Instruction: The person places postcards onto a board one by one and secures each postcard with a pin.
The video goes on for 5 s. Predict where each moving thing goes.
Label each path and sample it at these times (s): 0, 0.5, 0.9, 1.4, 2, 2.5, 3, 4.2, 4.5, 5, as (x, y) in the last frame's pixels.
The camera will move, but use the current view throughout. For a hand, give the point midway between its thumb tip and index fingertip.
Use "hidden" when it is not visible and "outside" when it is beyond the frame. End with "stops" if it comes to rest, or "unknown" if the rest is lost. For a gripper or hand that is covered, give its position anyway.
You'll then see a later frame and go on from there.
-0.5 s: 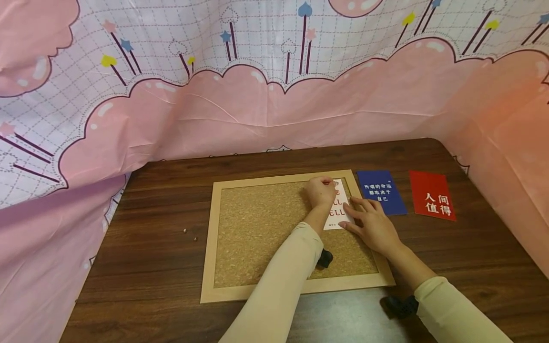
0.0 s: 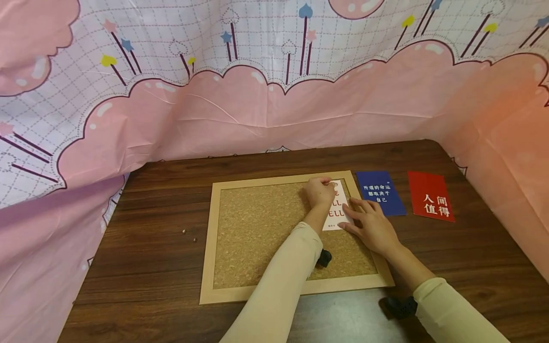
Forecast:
left hand: (335, 181) (334, 182) (331, 174) (321, 162) (310, 188) (283, 219) (244, 247) (227, 269) unknown

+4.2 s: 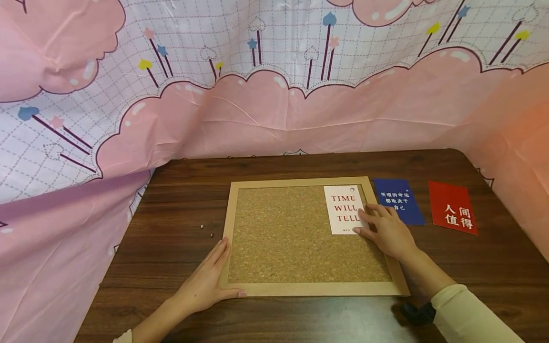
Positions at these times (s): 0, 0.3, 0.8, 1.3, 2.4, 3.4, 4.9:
right hand: (359, 219) (359, 219) (359, 220) (367, 213) (440, 175) (461, 189) (452, 204)

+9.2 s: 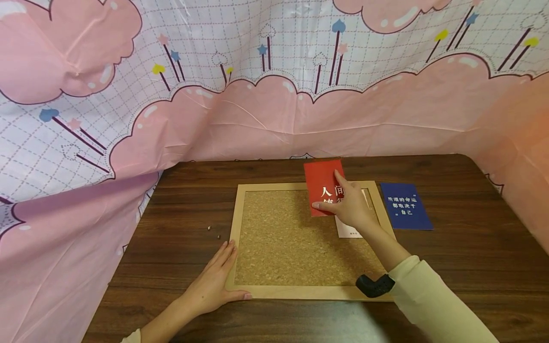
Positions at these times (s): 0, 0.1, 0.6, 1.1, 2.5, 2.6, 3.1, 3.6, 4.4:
red postcard: (326, 188) (324, 191) (312, 204) (312, 212) stops
right hand: (328, 186) (325, 188) (315, 201) (314, 207) (316, 211) (315, 211) (316, 212) (315, 212) (318, 208)

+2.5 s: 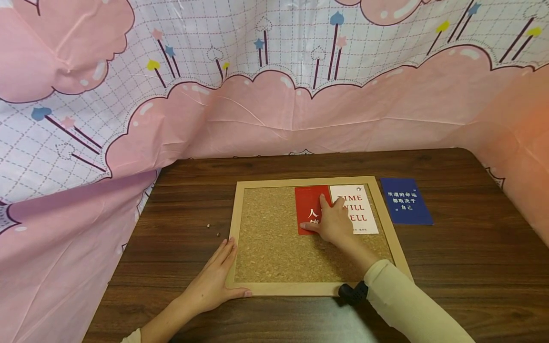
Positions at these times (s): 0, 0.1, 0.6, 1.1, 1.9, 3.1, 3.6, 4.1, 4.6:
right hand: (315, 208) (314, 208) (315, 209) (315, 208) (317, 204) (332, 203) (334, 211) (335, 215) (335, 216)

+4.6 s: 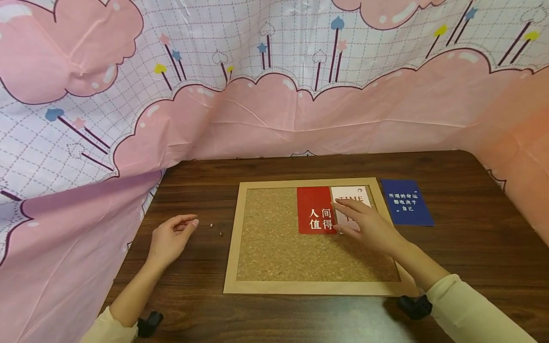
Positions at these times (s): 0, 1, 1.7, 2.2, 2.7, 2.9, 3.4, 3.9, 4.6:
small metal push pin: (211, 225) (211, 225) (211, 225) (211, 225) (211, 224) (212, 224) (211, 225) (212, 218) (231, 203)
left hand: (203, 217) (206, 222) (214, 222) (215, 222) (217, 221) (217, 221) (217, 222) (217, 215) (234, 202)
right hand: (337, 215) (328, 229) stops

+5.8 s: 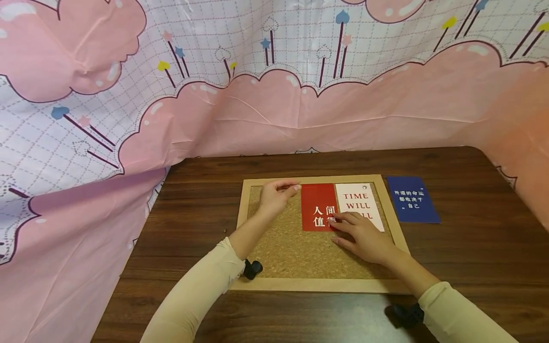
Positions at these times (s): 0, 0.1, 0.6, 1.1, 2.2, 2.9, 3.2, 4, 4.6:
small metal push pin: (300, 187) (304, 186) (318, 184) (324, 185) (330, 187) stops
left hand: (303, 184) (306, 183) (320, 180) (327, 181) (333, 185) stops

